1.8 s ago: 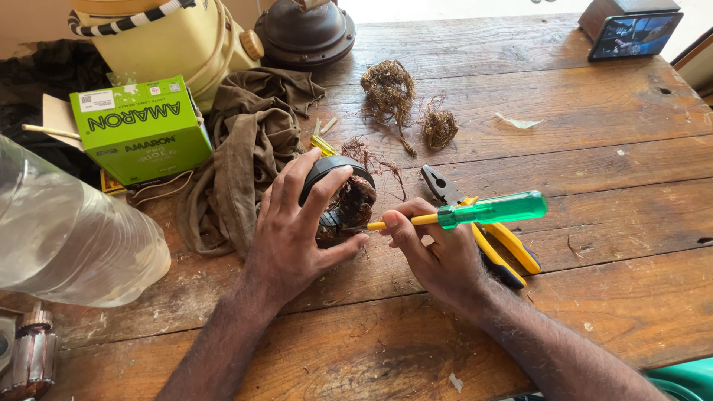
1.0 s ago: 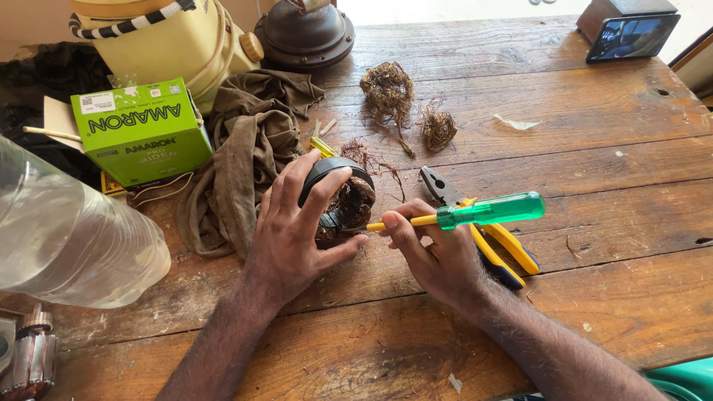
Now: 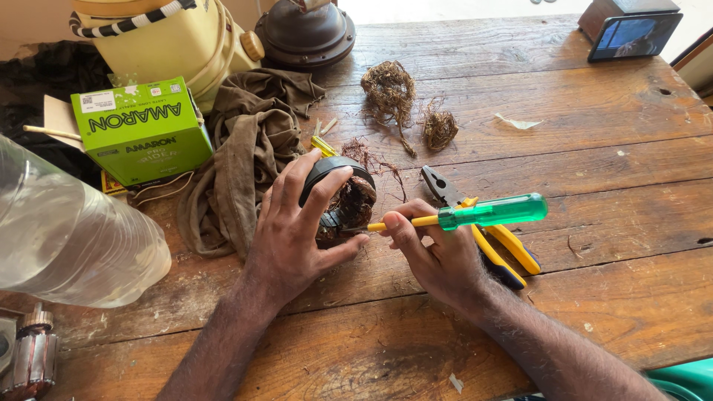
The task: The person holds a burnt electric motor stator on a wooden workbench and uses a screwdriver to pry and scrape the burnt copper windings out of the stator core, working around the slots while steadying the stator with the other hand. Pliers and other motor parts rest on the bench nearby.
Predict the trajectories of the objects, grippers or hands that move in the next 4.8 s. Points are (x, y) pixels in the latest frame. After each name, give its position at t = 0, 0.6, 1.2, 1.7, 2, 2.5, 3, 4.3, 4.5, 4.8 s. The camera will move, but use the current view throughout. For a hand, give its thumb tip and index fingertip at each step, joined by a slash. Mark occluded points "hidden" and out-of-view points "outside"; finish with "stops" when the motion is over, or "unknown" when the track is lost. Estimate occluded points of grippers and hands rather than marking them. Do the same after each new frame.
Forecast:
green-handled screwdriver with yellow shaft: (449, 218) (449, 219) (449, 219) (447, 219) (446, 219) (447, 219) (447, 217) (444, 220) (446, 201) (456, 196)
left hand: (365, 245)/(346, 169) (366, 245)/(346, 170) (366, 245)/(344, 169) (364, 245)/(344, 167) (363, 243)/(342, 167) (363, 243)/(343, 168) (365, 243)/(344, 167) (361, 246)/(344, 172) (358, 245)/(344, 169) (350, 242)/(341, 165)
right hand: (390, 221)/(387, 224) (391, 222)/(387, 225) (390, 221)/(386, 224) (389, 221)/(385, 224) (388, 220)/(386, 223) (388, 221)/(386, 224) (390, 219)/(386, 223) (390, 219)/(384, 230) (397, 203)/(387, 221) (400, 200)/(391, 210)

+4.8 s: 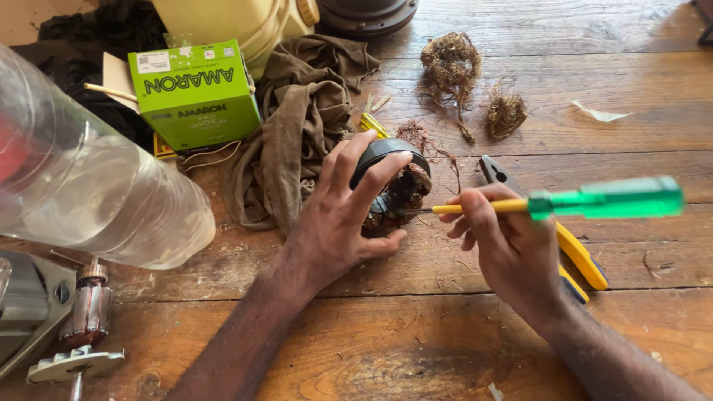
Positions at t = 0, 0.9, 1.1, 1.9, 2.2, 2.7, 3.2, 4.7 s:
green-handled screwdriver with yellow shaft: (539, 205) (509, 316) (478, 303) (462, 310) (461, 312) (467, 310) (481, 298) (484, 296)
motor stator with burnt copper windings: (392, 186) (375, 183) (375, 186) (374, 192) (374, 194) (381, 196) (387, 195) (388, 191)
left hand: (402, 241)/(406, 156) (397, 245)/(388, 156) (394, 247)/(387, 159) (391, 251)/(386, 167) (389, 254)/(387, 169) (395, 255)/(399, 167) (399, 252)/(402, 164) (399, 248)/(403, 159)
right hand: (469, 202)/(454, 211) (416, 251)/(418, 235) (415, 259)/(417, 239) (405, 269)/(400, 251) (412, 269)/(406, 254) (411, 266)/(409, 250) (420, 261)/(417, 246) (422, 259)/(419, 244)

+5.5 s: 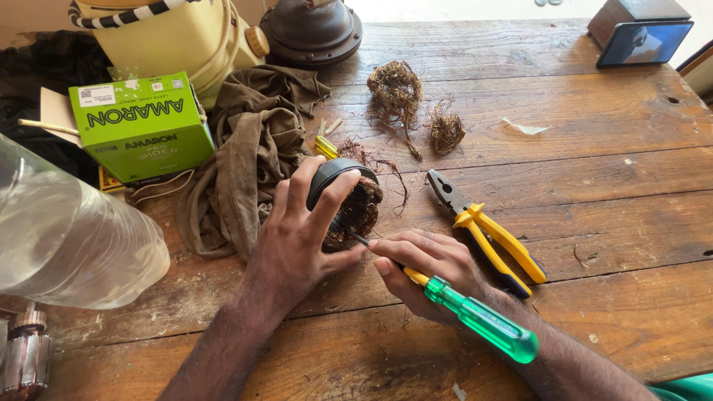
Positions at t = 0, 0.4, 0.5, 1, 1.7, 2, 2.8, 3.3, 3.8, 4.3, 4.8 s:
green-handled screwdriver with yellow shaft: (437, 290) (436, 290) (437, 290) (437, 290) (438, 291) (437, 291) (440, 286) (462, 223) (460, 227) stops
right hand: (380, 263)/(377, 249) (380, 263)/(377, 249) (380, 263)/(377, 249) (380, 263)/(376, 249) (381, 264)/(377, 251) (381, 264)/(377, 250) (382, 260)/(378, 247) (403, 221)/(384, 228) stops

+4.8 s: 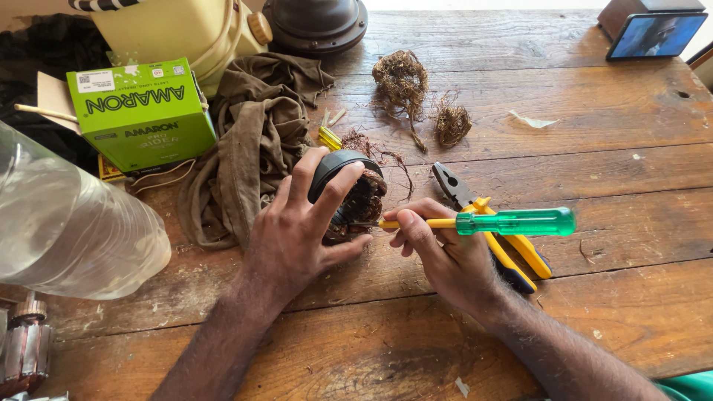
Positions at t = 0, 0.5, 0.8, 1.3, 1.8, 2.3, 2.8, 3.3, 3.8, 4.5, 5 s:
green-handled screwdriver with yellow shaft: (466, 224) (466, 224) (465, 223) (467, 229) (452, 278) (456, 270) (463, 249) (469, 265) (449, 285) (449, 276) (426, 346)
motor stator with burnt copper windings: (348, 196) (348, 196) (348, 196) (348, 196) (347, 195) (347, 195) (346, 198) (348, 195) (343, 193) (353, 187) (361, 212)
left hand: (369, 244)/(356, 167) (369, 243)/(357, 167) (369, 243)/(357, 168) (370, 244)/(357, 167) (363, 247)/(358, 166) (364, 245)/(358, 166) (362, 247)/(357, 174) (366, 249)/(358, 174) (362, 245)/(353, 171) (370, 240)/(364, 164) (372, 262)/(372, 188)
right hand: (406, 217)/(387, 221) (407, 218)/(388, 221) (406, 217)/(387, 220) (388, 230)/(385, 221) (378, 246)/(375, 231) (381, 241)/(377, 235) (385, 230)/(383, 248) (388, 239)/(385, 239) (376, 254)/(372, 237) (378, 242)/(377, 236) (380, 282)/(381, 262)

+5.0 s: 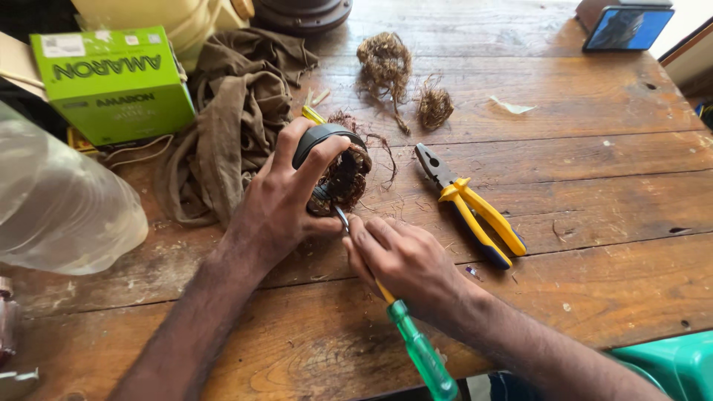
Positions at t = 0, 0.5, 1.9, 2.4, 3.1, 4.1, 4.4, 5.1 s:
green-handled screwdriver with yellow shaft: (398, 311) (424, 281) (417, 276) (442, 263) (437, 264) stops
left hand: (344, 227)/(343, 141) (346, 223)/(340, 141) (350, 207)/(337, 135) stops
right hand: (351, 245)/(353, 224) (364, 238)/(356, 214) (361, 224)/(361, 190) stops

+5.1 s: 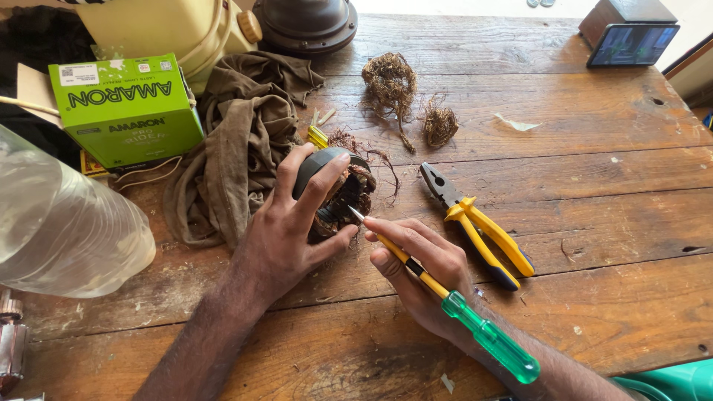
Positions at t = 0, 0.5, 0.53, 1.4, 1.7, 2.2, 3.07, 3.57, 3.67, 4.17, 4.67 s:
green-handled screwdriver with yellow shaft: (452, 303) (450, 305) (450, 307) (448, 271) (449, 274) (446, 277) (445, 279) (446, 284) (446, 285) (446, 286) (441, 282)
left hand: (356, 233)/(344, 159) (357, 232)/(343, 159) (357, 233)/(343, 159) (356, 225)/(348, 150) (358, 228)/(350, 152) (357, 229)/(348, 153) (359, 300)/(304, 219) outside outside (419, 366)/(394, 299) (353, 217)/(341, 150)
right hand: (374, 255)/(368, 219) (368, 260)/(365, 227) (367, 261)/(365, 229) (371, 230)/(369, 220) (373, 234)/(371, 222) (371, 235)/(368, 225) (370, 237)/(368, 226) (371, 242)/(370, 231) (372, 242)/(369, 231) (371, 244)/(370, 233) (369, 236)/(369, 217)

